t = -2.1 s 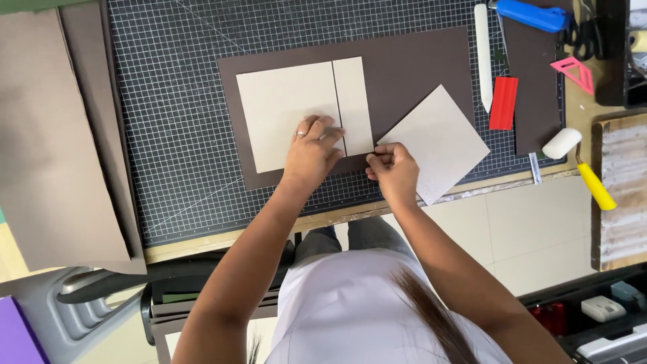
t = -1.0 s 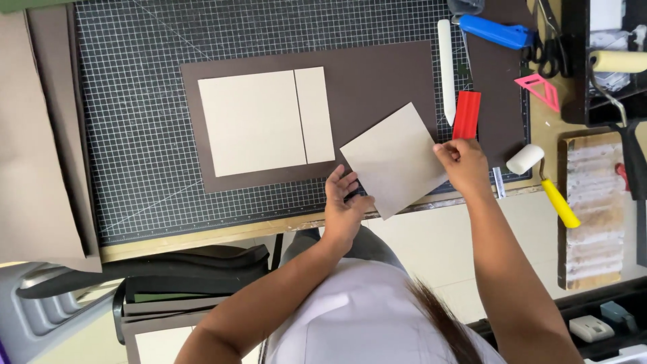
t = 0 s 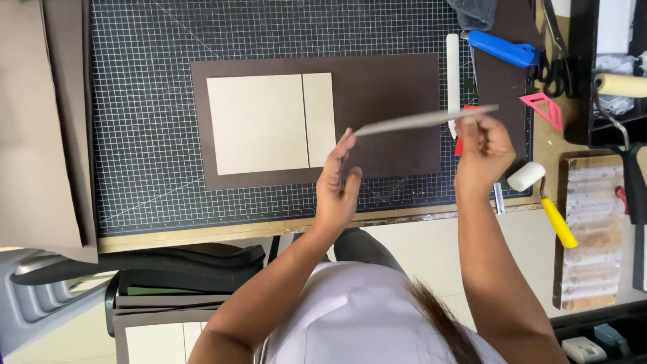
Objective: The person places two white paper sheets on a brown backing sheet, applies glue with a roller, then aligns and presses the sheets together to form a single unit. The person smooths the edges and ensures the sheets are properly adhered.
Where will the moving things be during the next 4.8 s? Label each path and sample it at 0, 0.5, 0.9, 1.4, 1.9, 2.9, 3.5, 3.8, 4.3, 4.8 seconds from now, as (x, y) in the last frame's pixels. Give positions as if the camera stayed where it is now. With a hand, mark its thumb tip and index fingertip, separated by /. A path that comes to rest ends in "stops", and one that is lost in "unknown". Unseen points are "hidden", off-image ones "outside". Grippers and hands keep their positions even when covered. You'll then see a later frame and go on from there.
square off-white paper sheet: (423, 120) (386, 116) (381, 115) stops
left hand: (357, 171)/(355, 138) (335, 141)/(337, 118) (331, 127)/(331, 104) (338, 119)/(335, 95) (335, 114)/(332, 91) stops
right hand: (467, 119)/(469, 115) (429, 116)/(436, 101) (421, 115)/(427, 100) (422, 116)/(428, 100) (419, 114)/(425, 97) (419, 114)/(424, 96) (418, 115)/(422, 98) (414, 121)/(423, 100) stops

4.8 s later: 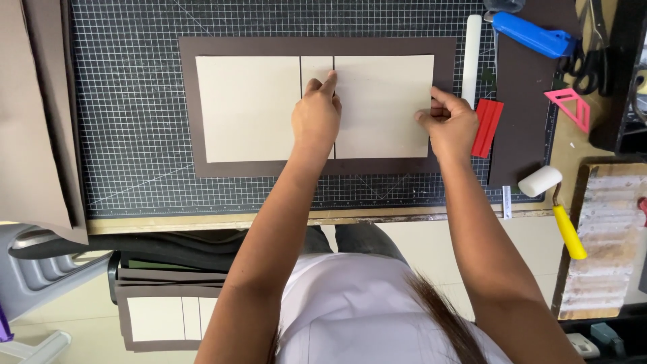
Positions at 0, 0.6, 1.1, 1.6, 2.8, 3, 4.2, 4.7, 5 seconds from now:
left hand: (334, 101)/(334, 76) (329, 101)/(332, 79) (330, 102)/(334, 81) (327, 73)/(338, 59) (326, 74)/(335, 59) (331, 106)/(337, 81) (337, 146)/(336, 103) (340, 158)/(340, 88) (336, 159)/(337, 94)
right hand: (419, 116)/(433, 92) (418, 117)/(432, 92) (417, 118)/(432, 93) (416, 117)/(431, 90) (417, 116)/(431, 90) (417, 116)/(431, 88) (411, 124)/(434, 94) (404, 142)/(412, 70) (412, 158)/(412, 74)

